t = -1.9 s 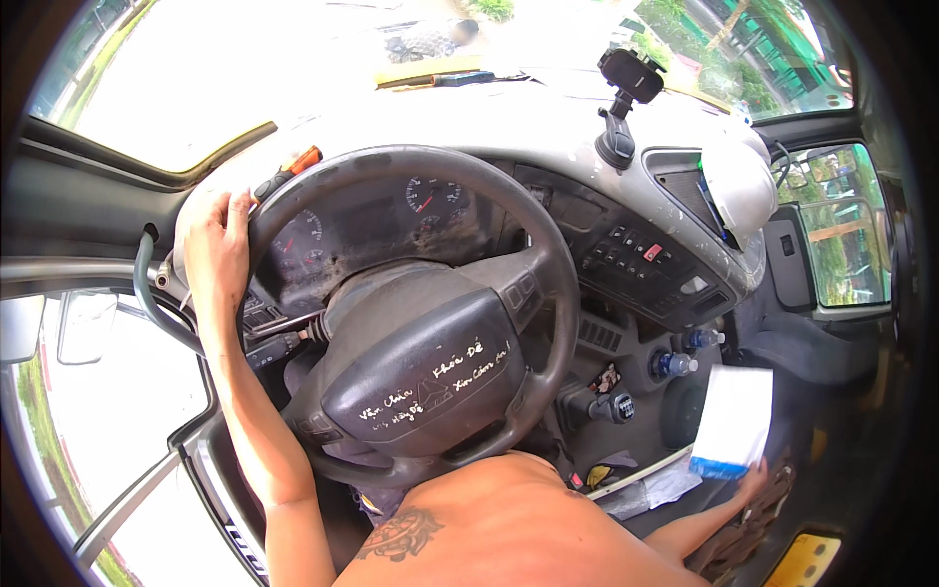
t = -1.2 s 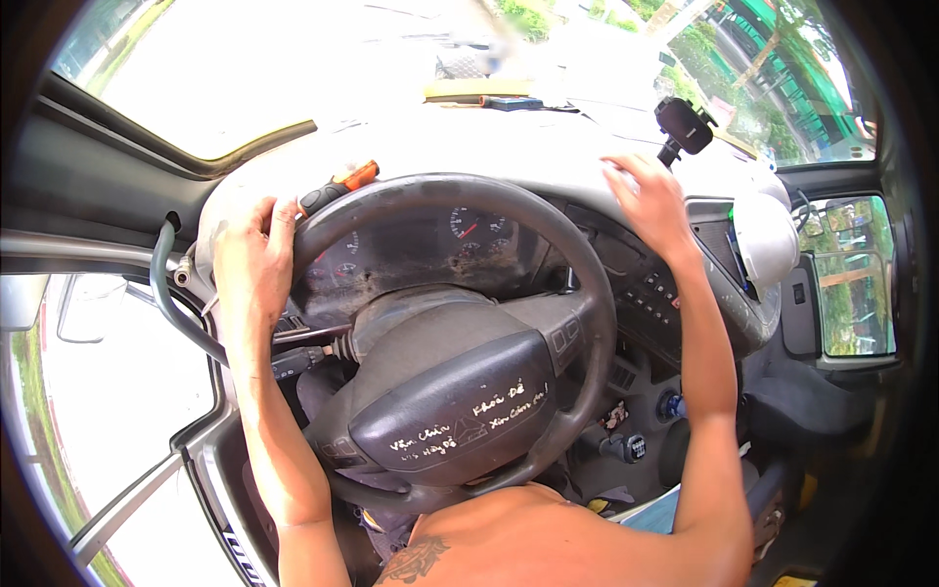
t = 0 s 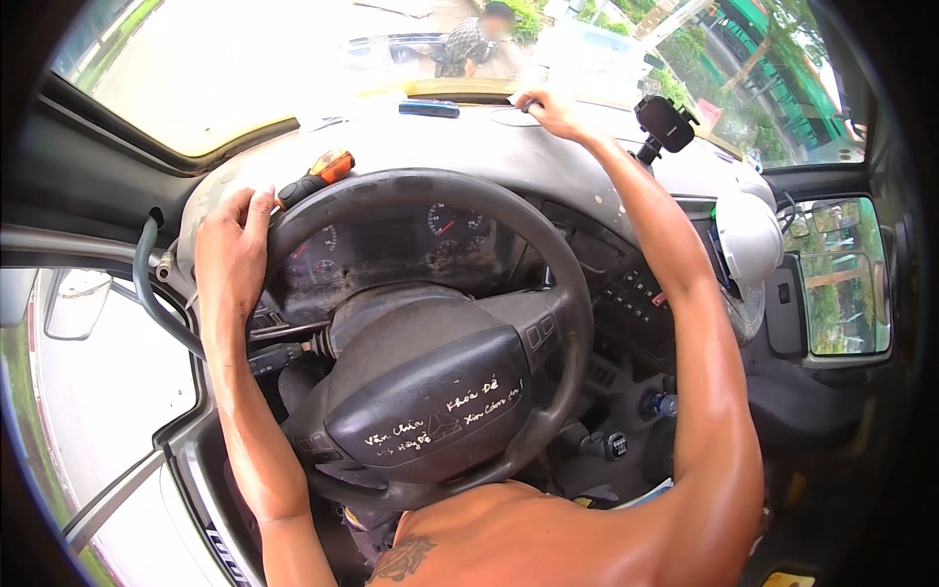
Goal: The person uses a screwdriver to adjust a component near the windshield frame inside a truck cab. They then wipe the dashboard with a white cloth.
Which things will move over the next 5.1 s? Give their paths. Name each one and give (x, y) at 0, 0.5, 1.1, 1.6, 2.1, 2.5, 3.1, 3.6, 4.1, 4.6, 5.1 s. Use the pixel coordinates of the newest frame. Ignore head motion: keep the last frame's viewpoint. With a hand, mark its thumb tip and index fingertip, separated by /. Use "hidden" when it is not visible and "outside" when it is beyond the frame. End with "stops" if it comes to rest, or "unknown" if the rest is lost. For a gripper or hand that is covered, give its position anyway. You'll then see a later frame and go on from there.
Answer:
orange and black screwdriver: (310, 181) (318, 186) (332, 167) (319, 166) (308, 166) (318, 191) (321, 184) (322, 184) (321, 183) (317, 182) (301, 166)
small dark blue box: (428, 109) (465, 109) (535, 114) (704, 472) hidden hidden hidden hidden hidden hidden (629, 534)
small dark metallic item: (531, 104) (540, 117) (554, 139) (684, 479) hidden hidden hidden hidden hidden hidden hidden
crumpled white papers: (335, 114) (335, 114) (335, 114) (335, 114) (335, 114) (335, 114) (334, 114) (421, 94) (407, 108) (509, 88) (728, 477)
left hand: (267, 187)/(268, 208) (275, 197)/(277, 213) (284, 175)/(282, 191) (220, 160)/(221, 150) (256, 203)/(274, 186) (277, 199)/(282, 212) (288, 186)/(288, 210) (287, 185)/(288, 209) (287, 187)/(285, 214) (279, 189)/(279, 208) (232, 166)/(233, 156)
right hand: (528, 107)/(520, 108) (411, 111)/(443, 106) (560, 92)/(528, 133) (708, 482)/(693, 467) (700, 502)/(702, 497) (524, 134)/(508, 122) (358, 110)/(358, 106) (447, 82)/(430, 62) (381, 121)/(408, 110) (522, 46)/(526, 74) (739, 476)/(735, 482)

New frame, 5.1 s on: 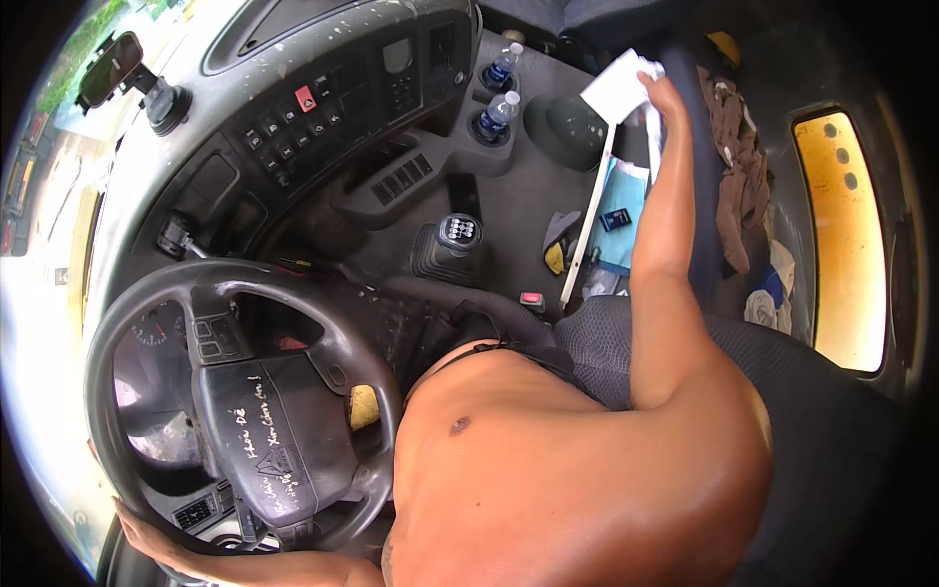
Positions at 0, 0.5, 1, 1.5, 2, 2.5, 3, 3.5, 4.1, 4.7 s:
orange and black screwdriver: (104, 465) (101, 463) (116, 463) (115, 470) (114, 465) (113, 461) (111, 464) (114, 456) (120, 479) (121, 470)
crumpled white papers: (622, 85) (564, 190) stops
white document folder with blue spine: hidden hidden hidden (133, 106) (132, 111) (103, 113) outside (658, 166) hidden hidden
left hand: (116, 505)/(113, 496) (122, 512)/(122, 502) (123, 502)/(136, 497) (119, 506)/(140, 505) (121, 504)/(138, 500) (117, 499)/(138, 499) (117, 503)/(130, 499) (123, 495)/(136, 490) (126, 518)/(138, 514) (125, 510)/(141, 508)
right hand: (634, 71)/(639, 79) (606, 33)/(609, 31) (107, 175)/(103, 152) (113, 136)/(119, 117) (126, 112)/(131, 107) (110, 141)/(109, 134) outside (678, 188)/(671, 187) outside (114, 155)/(120, 140)

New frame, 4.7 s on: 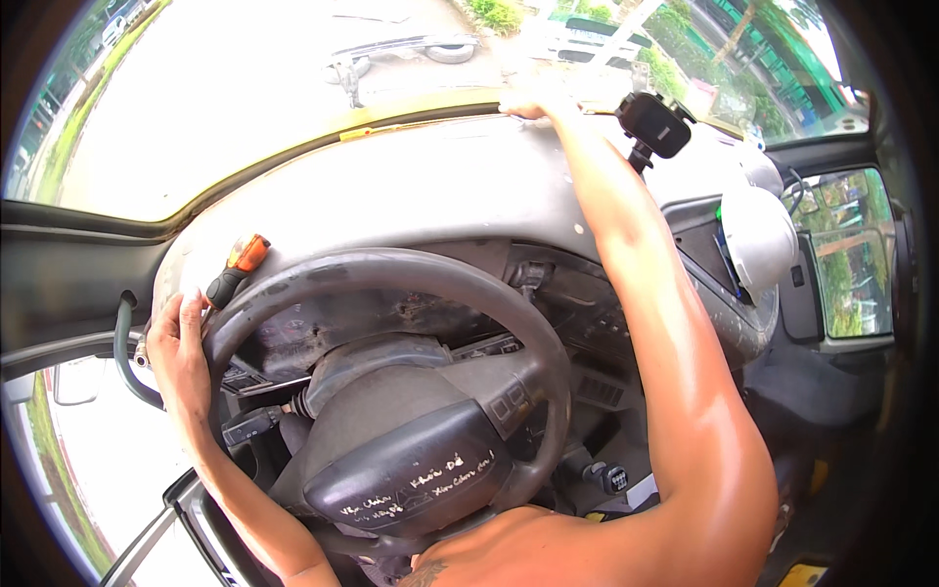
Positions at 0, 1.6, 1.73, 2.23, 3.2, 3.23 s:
white charger with cable: hidden (459, 167) (453, 171) (502, 235) (444, 117) (444, 112)
right hand: (509, 105)/(519, 102) (467, 167)/(476, 158) (471, 167)/(470, 160) (501, 240)/(512, 216) (459, 113)/(475, 109) (458, 113)/(475, 109)

